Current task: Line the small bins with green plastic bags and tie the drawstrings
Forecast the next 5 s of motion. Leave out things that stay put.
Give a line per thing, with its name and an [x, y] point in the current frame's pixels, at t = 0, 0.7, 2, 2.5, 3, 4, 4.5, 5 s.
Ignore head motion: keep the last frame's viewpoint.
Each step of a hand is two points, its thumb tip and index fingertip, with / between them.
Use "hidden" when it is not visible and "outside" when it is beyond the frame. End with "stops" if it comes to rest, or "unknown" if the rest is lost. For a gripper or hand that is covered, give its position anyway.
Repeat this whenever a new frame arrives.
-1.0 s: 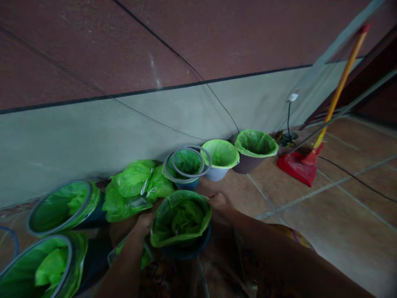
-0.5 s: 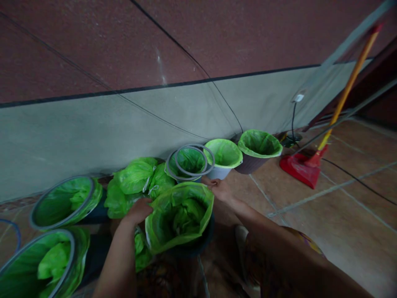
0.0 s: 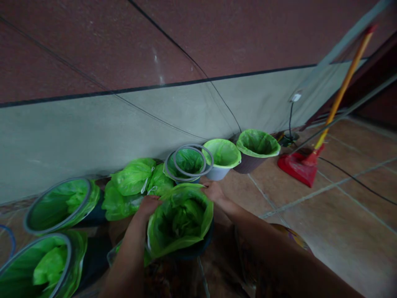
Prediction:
left hand: [159, 202]/[161, 204] [160, 196]/[155, 190] [150, 192]/[151, 193] [147, 192]/[149, 194] [140, 200]/[144, 203] unknown

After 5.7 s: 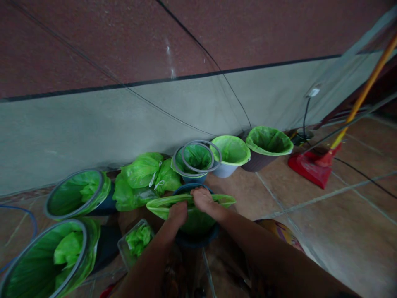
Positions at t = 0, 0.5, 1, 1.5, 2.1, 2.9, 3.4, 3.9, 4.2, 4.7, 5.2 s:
filled green drawstring bag: [194, 214] [193, 211] [195, 215] [194, 212] [199, 212] [197, 209] [198, 209] [202, 210] [199, 211] [199, 212] [202, 214]
left hand: [183, 212]/[186, 208] [184, 199]/[185, 202] [181, 175]/[186, 177] [183, 184]/[185, 174] [194, 188]/[198, 192] [194, 185]/[192, 190] [192, 181]/[195, 186] [205, 189]/[208, 196] [198, 184]/[197, 197] [198, 194]/[203, 194] [194, 187]/[198, 183]
right hand: [195, 199]/[193, 198] [192, 188]/[189, 189] [209, 162]/[209, 167] [188, 188]/[192, 196] [202, 169]/[201, 173] [214, 191]/[213, 193] [205, 188]/[198, 175] [206, 169]/[200, 164] [203, 189]/[198, 188] [203, 186]/[199, 187] [198, 188]/[192, 187]

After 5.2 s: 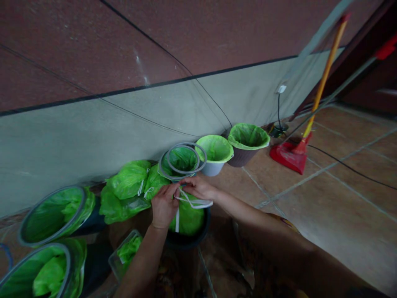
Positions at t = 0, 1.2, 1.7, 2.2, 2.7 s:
left hand: [177, 191]/[182, 186] [176, 191]/[175, 199] [181, 189]/[181, 191] [187, 191]/[187, 198] [181, 188]/[178, 190]
right hand: [181, 191]/[176, 191] [186, 175]/[194, 184] [181, 179]/[190, 191] [183, 176]/[180, 190] [182, 191]/[185, 195]

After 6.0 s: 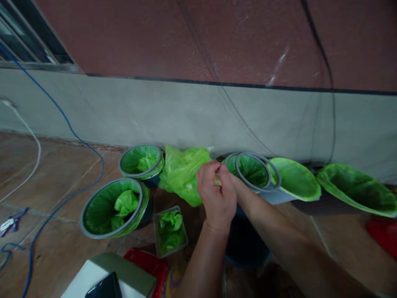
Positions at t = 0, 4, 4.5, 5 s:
filled green drawstring bag: [184, 174] [183, 194] stops
empty green plastic bag: hidden [269, 196] [255, 210] [265, 215]
crumpled bunch of green bags: [171, 229] [179, 214] [186, 226] [197, 245]
left hand: [224, 168]/[227, 169] [184, 220]/[176, 210] unknown

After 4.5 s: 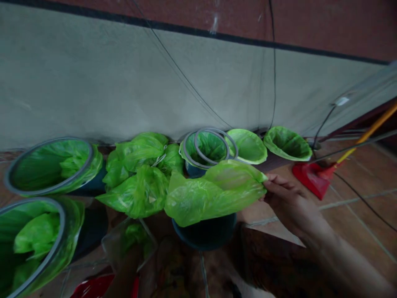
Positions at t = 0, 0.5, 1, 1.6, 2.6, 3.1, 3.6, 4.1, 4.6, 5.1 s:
empty green plastic bag: [214, 193] [221, 201] [272, 225] [266, 217] [264, 182] [245, 178] [234, 176] [271, 175] [257, 175] [250, 181]
crumpled bunch of green bags: [147, 236] [175, 277] stops
right hand: [265, 181]/[263, 182] [261, 191]/[259, 186] [324, 183]/[304, 194] [320, 178]/[303, 189] [347, 167]/[338, 167] [331, 182]/[318, 167] [316, 173]/[311, 172] [303, 185]/[297, 183] [269, 191]/[260, 185] [276, 184]/[262, 178]

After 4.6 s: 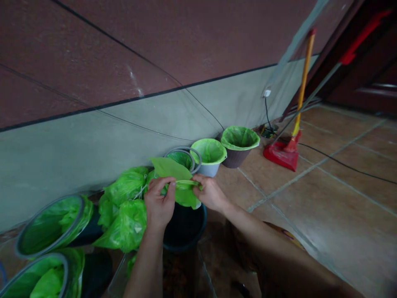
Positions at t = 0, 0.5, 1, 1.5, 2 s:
empty green plastic bag: [179, 182] [176, 187] [164, 182] [159, 181] [169, 173]
left hand: [174, 183]/[176, 181] [136, 182]/[134, 180] [100, 191]/[97, 195] unknown
right hand: [197, 188]/[189, 186] [205, 181]/[197, 180] [221, 173]/[216, 171] [227, 171]/[222, 170] [230, 185]/[227, 189]

